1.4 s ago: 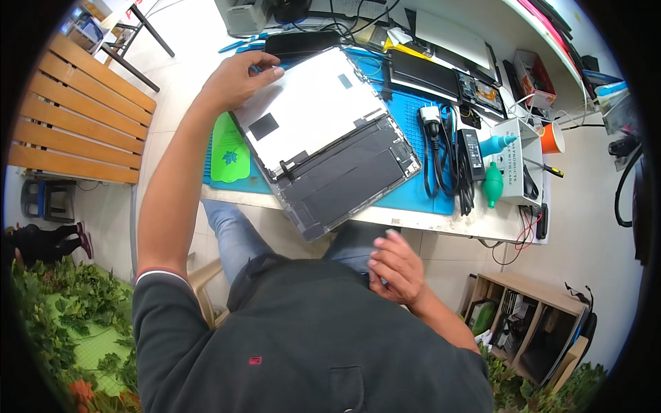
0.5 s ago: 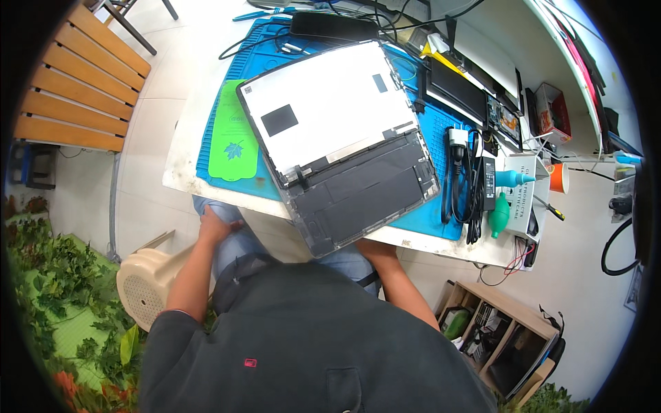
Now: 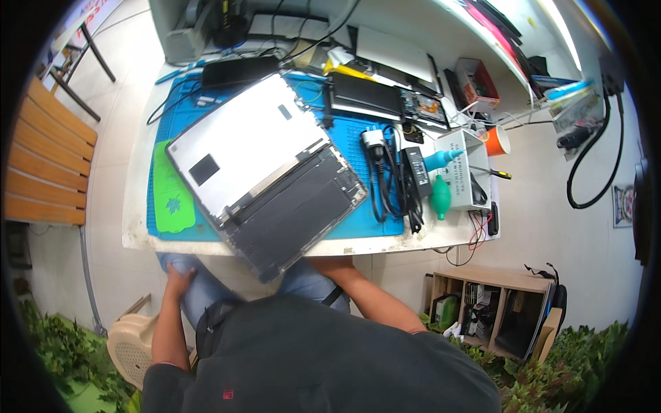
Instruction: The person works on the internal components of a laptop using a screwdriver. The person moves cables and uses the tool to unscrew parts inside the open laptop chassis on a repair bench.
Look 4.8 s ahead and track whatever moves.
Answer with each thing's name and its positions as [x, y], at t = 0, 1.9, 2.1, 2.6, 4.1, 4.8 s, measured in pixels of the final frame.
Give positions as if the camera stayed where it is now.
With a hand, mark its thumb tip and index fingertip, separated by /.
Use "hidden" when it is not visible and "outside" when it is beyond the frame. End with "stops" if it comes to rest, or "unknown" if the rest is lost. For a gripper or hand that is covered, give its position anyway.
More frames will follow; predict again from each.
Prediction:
opened tablet with silver-backed screen: [266, 176] [266, 176] [266, 176] [267, 174] [277, 158] [270, 160]
left hand: [193, 271]/[168, 260] [187, 295]/[186, 291] [177, 279]/[181, 262] [198, 205]/[198, 199] [210, 150]/[205, 136] [203, 146]/[200, 131]
right hand: [304, 245]/[306, 236] [339, 286]/[329, 279] [360, 234]/[344, 230] [329, 133]/[329, 131] [344, 148]/[337, 145] [342, 152]/[345, 160]

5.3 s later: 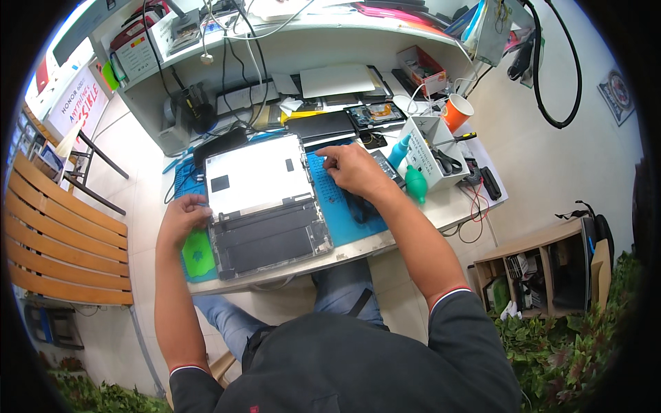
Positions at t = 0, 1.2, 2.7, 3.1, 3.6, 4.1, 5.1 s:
left hand: [209, 211]/[205, 201] [190, 195]/[190, 196] [192, 116]/[181, 103] [174, 108]/[171, 102] [173, 112]/[173, 108] [166, 184]/[166, 180] [203, 174]/[204, 138]
right hand: [329, 168]/[321, 156] [339, 255]/[339, 250] [330, 254]/[341, 260] [327, 257]/[338, 263] [331, 256]/[343, 262] [325, 257]/[337, 263] [322, 260]/[335, 265]

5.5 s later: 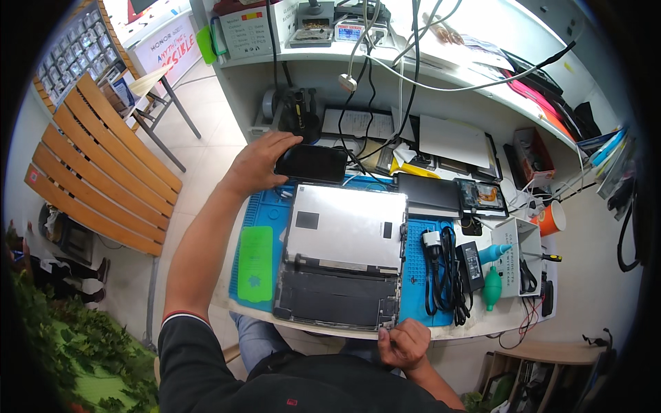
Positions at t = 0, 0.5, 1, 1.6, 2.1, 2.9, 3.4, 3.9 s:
opened tablet with silver-backed screen: [343, 259] [343, 259] [343, 259] [343, 260] [345, 261] [340, 280] [343, 270] [339, 255]
black phone-like device: [312, 163] [306, 135] [310, 146] stops
green and black screwdriver: hidden hidden hidden hidden hidden [349, 209] [325, 175] [199, 151]
left hand: [283, 178]/[299, 139] [281, 159]/[287, 115] [284, 165]/[294, 127] [311, 228]/[329, 177] [311, 220]/[323, 187] [312, 201]/[315, 194] [298, 170]/[303, 159] [172, 164]/[174, 151]
right hand: [381, 329]/[390, 337] [385, 328]/[393, 339] [384, 329]/[393, 340] [387, 268]/[417, 228] [389, 255]/[416, 219] [389, 281]/[389, 270] [384, 268]/[388, 258] [380, 254]/[384, 236]

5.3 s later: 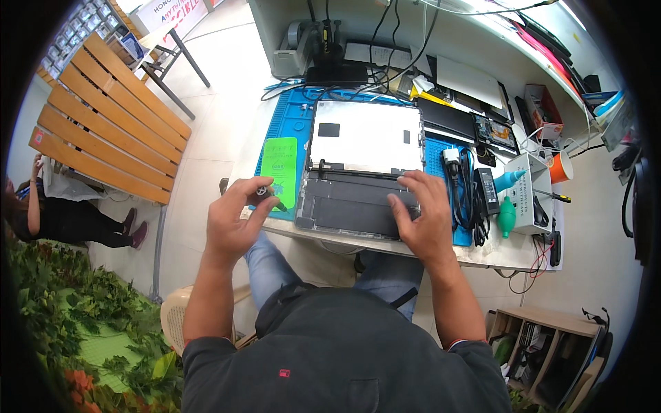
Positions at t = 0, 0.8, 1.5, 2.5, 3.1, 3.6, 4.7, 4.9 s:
green and black screwdriver: [271, 198] [289, 172] [307, 177] [301, 172] [293, 174] stops
black power adapter with bundled cables: [470, 193] [470, 193] [470, 193] [464, 182] [466, 181] [470, 180] [513, 150] [526, 117]
left hand: [271, 201]/[267, 177] [302, 182]/[283, 146] [314, 188]/[318, 158] [296, 177]/[301, 149] [290, 177]/[293, 150] stops
right hand: [395, 199]/[403, 180] [357, 229]/[358, 224] [344, 224]/[346, 217] [450, 199]/[463, 192] [452, 201]/[478, 185] [458, 202]/[476, 182] [507, 146]/[491, 143] [519, 113]/[512, 117]

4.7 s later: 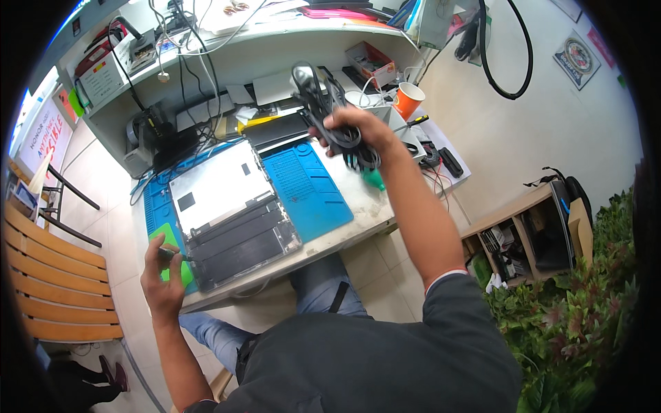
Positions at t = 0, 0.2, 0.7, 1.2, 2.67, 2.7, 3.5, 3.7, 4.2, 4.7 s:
green and black screwdriver: [172, 254] [173, 257] [173, 275] [173, 281] [170, 278] [170, 279] [174, 254] [174, 251] [176, 252] [164, 251]
black power adapter with bundled cables: [335, 118] [342, 81] [362, 58] [364, 53] [354, 66] [358, 67] [351, 65] stops
left hand: [176, 258]/[161, 235] [176, 260]/[162, 237] [174, 281]/[157, 260] [175, 287]/[154, 267] [174, 283]/[152, 264] [175, 282]/[154, 264] [187, 260]/[171, 230] [188, 256]/[174, 227] [190, 258]/[164, 227] [182, 253]/[144, 231]
right hand: [326, 119]/[316, 125] [333, 82]/[332, 90] [357, 60]/[370, 58] [370, 60]/[378, 42] [337, 71]/[350, 67] [339, 69]/[354, 67] [338, 184]/[326, 157] [289, 280]/[283, 266] [228, 271]/[221, 264] [209, 260]/[208, 255]

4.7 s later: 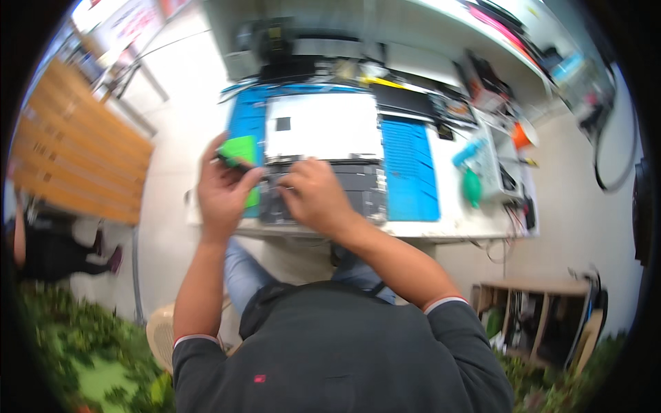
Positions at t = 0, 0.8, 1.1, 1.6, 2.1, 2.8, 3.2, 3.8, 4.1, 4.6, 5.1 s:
green and black screwdriver: [238, 164] [226, 167] [236, 161] [263, 172] [265, 171] [279, 168] [282, 171] [283, 167] [278, 171] [255, 167] [265, 174]
left hand: [257, 174]/[224, 135] [239, 171]/[201, 129] [257, 170]/[208, 125] [279, 180]/[250, 139] [280, 181]/[254, 141] [282, 181]/[286, 147] [277, 179]/[288, 148] [283, 181]/[293, 139] [284, 186]/[282, 139] [271, 176]/[241, 130] [277, 181]/[259, 138]
right hand: [282, 193]/[284, 188] [429, 211]/[427, 204] [435, 209]/[433, 198] [332, 240]/[329, 230] [328, 240]/[323, 233] [317, 226]/[312, 214] [291, 238]/[293, 206] [313, 232]/[312, 223] [313, 201]/[312, 191] [300, 193]/[299, 186] [326, 196]/[325, 184]

